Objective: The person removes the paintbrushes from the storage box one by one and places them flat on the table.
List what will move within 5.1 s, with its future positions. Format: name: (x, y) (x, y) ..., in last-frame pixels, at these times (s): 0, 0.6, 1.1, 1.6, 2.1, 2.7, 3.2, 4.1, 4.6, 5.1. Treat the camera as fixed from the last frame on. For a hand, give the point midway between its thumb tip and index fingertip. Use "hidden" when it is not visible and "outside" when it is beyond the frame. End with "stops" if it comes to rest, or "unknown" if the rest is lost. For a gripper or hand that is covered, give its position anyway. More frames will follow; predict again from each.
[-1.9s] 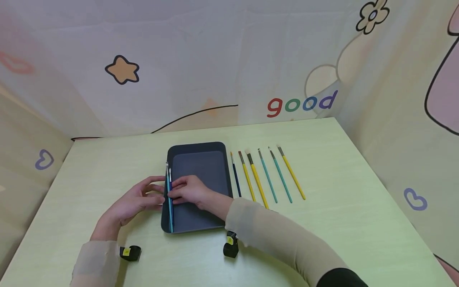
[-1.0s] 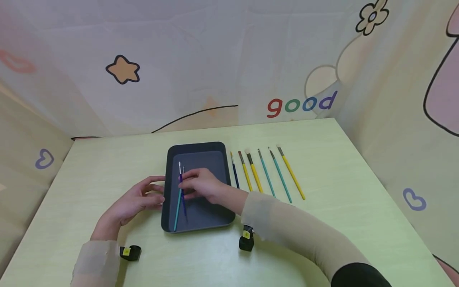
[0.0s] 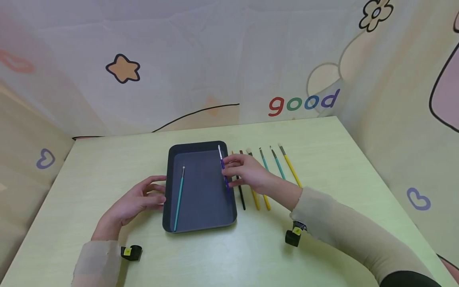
small purple paintbrush: (224, 170) (251, 175) (273, 171) (290, 168) (299, 167) (303, 168) (303, 168) (305, 171) stops
right hand: (225, 165) (247, 162) (268, 158) (285, 156) (294, 156) (296, 159) (297, 157) (270, 152) (248, 157) (232, 164)

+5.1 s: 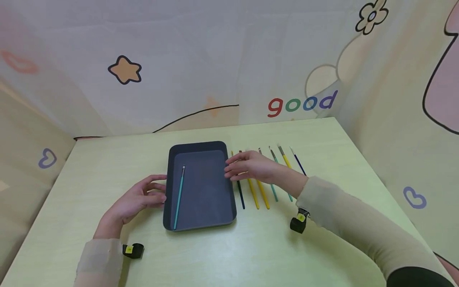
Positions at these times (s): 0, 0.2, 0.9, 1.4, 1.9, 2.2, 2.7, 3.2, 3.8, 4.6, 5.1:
right hand: (231, 164) (227, 164) (206, 175) (195, 178) (188, 180) (184, 182) (182, 181) (180, 184) (177, 186) (181, 183) (187, 179)

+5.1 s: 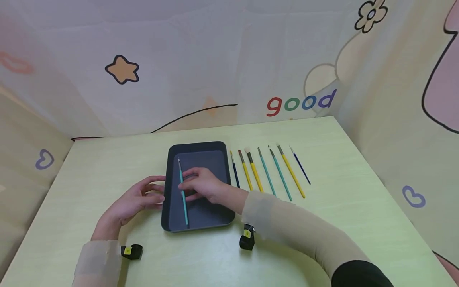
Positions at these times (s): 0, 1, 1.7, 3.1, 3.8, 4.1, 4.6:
teal paintbrush: (183, 193) (212, 182) (239, 174) (294, 154) (307, 159) (312, 162) (315, 165)
right hand: (186, 179) (212, 171) (236, 162) (288, 145) (300, 152) (304, 154) (306, 158)

